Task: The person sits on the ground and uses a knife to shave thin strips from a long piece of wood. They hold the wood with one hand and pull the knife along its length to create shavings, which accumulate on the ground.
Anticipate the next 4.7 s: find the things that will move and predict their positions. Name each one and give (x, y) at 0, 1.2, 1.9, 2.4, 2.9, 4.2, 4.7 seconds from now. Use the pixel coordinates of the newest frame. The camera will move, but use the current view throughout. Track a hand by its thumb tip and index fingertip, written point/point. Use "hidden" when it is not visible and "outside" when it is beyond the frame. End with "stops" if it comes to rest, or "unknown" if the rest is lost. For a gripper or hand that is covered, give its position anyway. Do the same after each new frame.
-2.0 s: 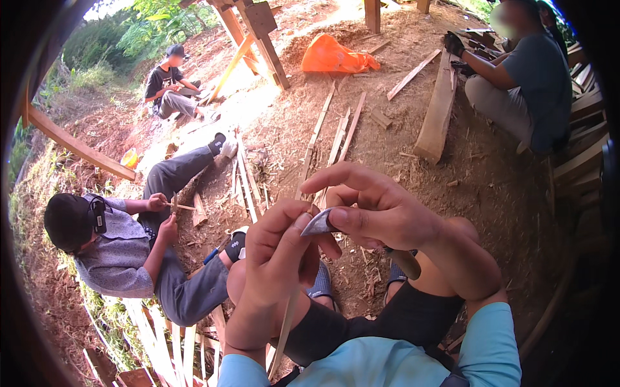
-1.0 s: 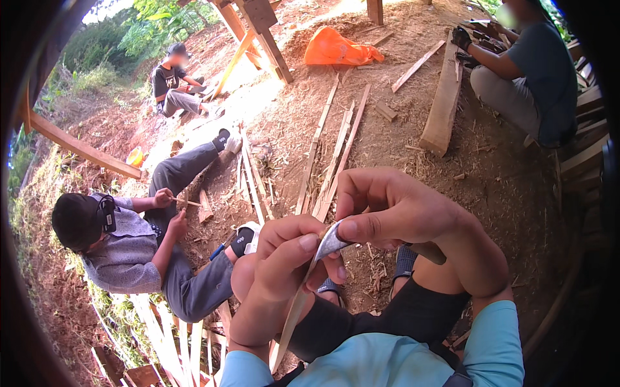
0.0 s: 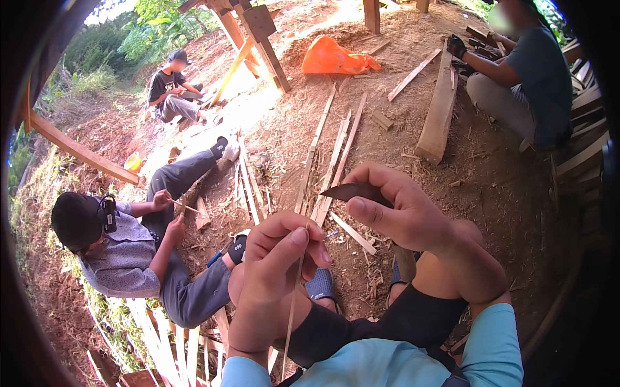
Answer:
curved knife with wooden handle: (354, 192) (359, 187) (345, 194) (334, 236) (333, 242) (329, 227) (338, 226)
thin tapered wooden strip: (298, 271) (304, 243) (314, 263) (315, 262) (314, 264) (314, 255) (316, 254)
left hand: (296, 229)/(317, 231) (306, 222)/(329, 219) (321, 237)/(335, 256) (315, 235)/(335, 254) (324, 248)/(339, 252) (322, 232)/(337, 245) (321, 231)/(337, 248)
right hand: (348, 208)/(345, 199) (364, 171)/(356, 186) (349, 192)/(350, 209) (337, 230)/(340, 241) (340, 232)/(316, 221) (337, 215)/(338, 224) (346, 219)/(348, 224)

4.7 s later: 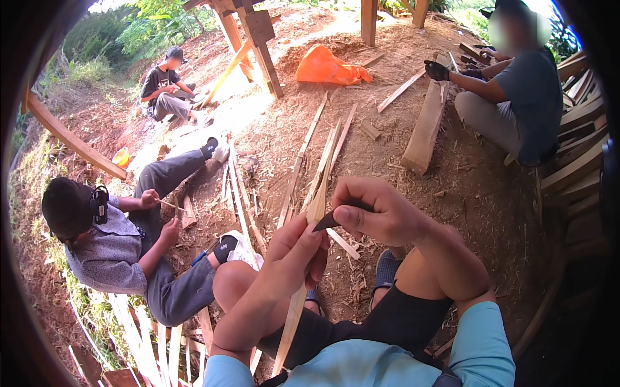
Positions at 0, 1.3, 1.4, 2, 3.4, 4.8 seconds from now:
curved knife with wooden handle: (329, 220) (331, 219) (331, 223) (330, 229) (330, 240) (348, 239)
thin tapered wooden strip: (307, 247) (302, 248) (302, 248) (305, 253) (302, 273) (322, 267)
left hand: (313, 224)/(327, 241) (307, 222)/(324, 237) (306, 221)/(323, 237) (311, 232)/(324, 247) (313, 248)/(321, 263) (336, 250)/(354, 239)
right hand: (337, 213)/(338, 218) (339, 209)/(342, 228) (337, 210)/(340, 230) (333, 218)/(334, 239) (338, 227)/(349, 232) (350, 227)/(358, 242)

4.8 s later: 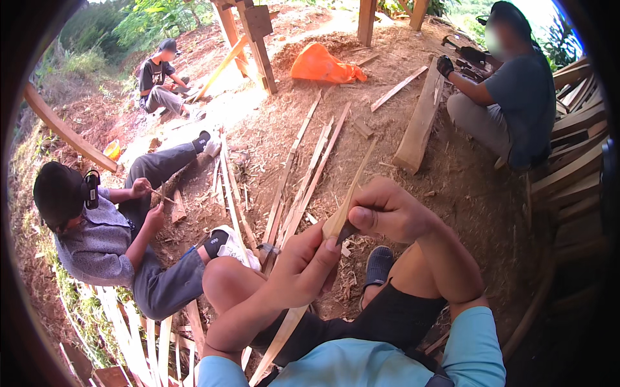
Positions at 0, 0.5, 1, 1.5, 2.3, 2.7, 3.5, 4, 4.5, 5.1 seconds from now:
curved knife with wooden handle: (348, 229) (335, 222) (366, 171) (332, 194) (334, 199) (331, 193) (332, 203) (331, 198) (340, 186) (341, 189)
thin tapered wooden strip: (320, 257) (307, 259) (301, 250) (306, 250) (308, 260) (300, 262) (300, 263) (295, 265) (298, 266) (303, 264)
left hand: (335, 241)/(351, 230) (327, 239)/(337, 245) (310, 226)/(333, 215) (326, 227)/(326, 218) (330, 244)/(332, 233) (320, 243)/(326, 235) (316, 244)/(324, 239) stops
right hand: (350, 216)/(357, 233) (349, 204)/(348, 219) (377, 154)/(357, 168) (341, 182)/(341, 200) (339, 193)/(346, 216) (339, 188)/(340, 210) (348, 181)/(348, 205) (347, 178)/(350, 206) (347, 176)/(348, 203) (345, 184)/(347, 210)

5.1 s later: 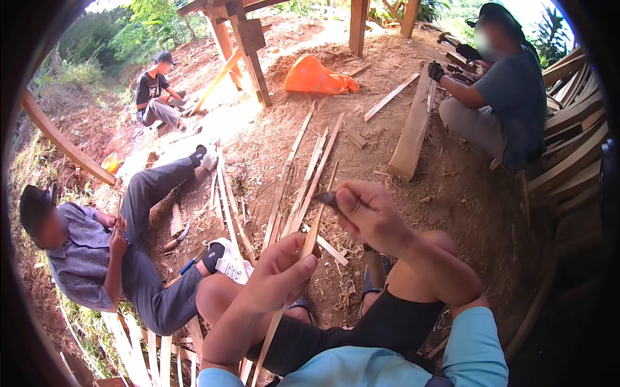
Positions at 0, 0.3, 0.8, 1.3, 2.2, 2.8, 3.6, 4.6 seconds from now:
curved knife with wooden handle: (331, 199) (315, 225) (327, 198) (322, 206) (337, 183) (319, 214) (314, 224) (322, 206)
right hand: (335, 195)/(338, 220) (325, 206)/(332, 230) (333, 195)/(338, 221) (336, 188)/(339, 213) (336, 189)/(341, 215) (330, 199)/(336, 224) (326, 203)/(333, 228) (331, 194)/(337, 220)

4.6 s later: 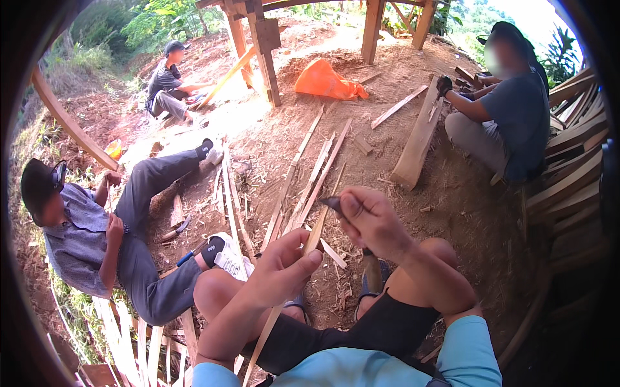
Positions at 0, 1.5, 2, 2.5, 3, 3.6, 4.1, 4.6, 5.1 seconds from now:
curved knife with wooden handle: (335, 203) (385, 151) (347, 199) (342, 196) (337, 210) (347, 185) (337, 197) (373, 166) (343, 200)
thin tapered wooden strip: (299, 271) (309, 257) (302, 262) (300, 265) (298, 272) (291, 269) (284, 262) (276, 257) (285, 255)
left hand: (317, 253)/(323, 245) (321, 244)/(330, 230) (317, 239)/(326, 249) (312, 236)/(315, 261) (306, 240)/(308, 266) (296, 243)/(295, 273) (293, 241)/(291, 271) (282, 236)/(289, 265) (284, 217)/(315, 239)
right hand: (344, 192)/(348, 218) (375, 151)/(375, 153) (350, 190)/(351, 214) (348, 190)/(349, 211) (348, 200)/(347, 219) (353, 182)/(350, 205) (351, 185)/(348, 208) (379, 160)/(372, 177) (331, 213)/(331, 198)

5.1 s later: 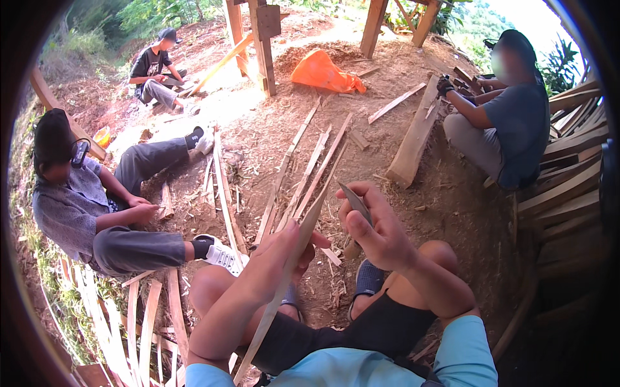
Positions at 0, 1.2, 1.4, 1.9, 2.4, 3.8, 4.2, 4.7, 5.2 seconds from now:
curved knife with wooden handle: (356, 203) (337, 232) (335, 240) (333, 237) (332, 238) (410, 170) (384, 208) (361, 230) (372, 202)
thin tapered wooden strip: (293, 261) (289, 248) (282, 250) (265, 241) (283, 251) (287, 258) (304, 251) (308, 243) (314, 227)
left hand: (293, 220)/(324, 243) (316, 233)/(309, 229) (309, 234)/(302, 233) (289, 228)/(286, 224) (308, 240)/(306, 236) (280, 221)/(324, 241) (304, 222)/(326, 241) (320, 237)/(317, 234) (316, 195)/(339, 211)
right hand: (345, 218)/(343, 200) (341, 243)/(334, 232) (336, 253)/(327, 238) (340, 243)/(328, 235) (331, 244)/(324, 236) (414, 193)/(402, 190) (388, 222)/(369, 197) (354, 241)/(359, 231) (367, 213)/(368, 209)

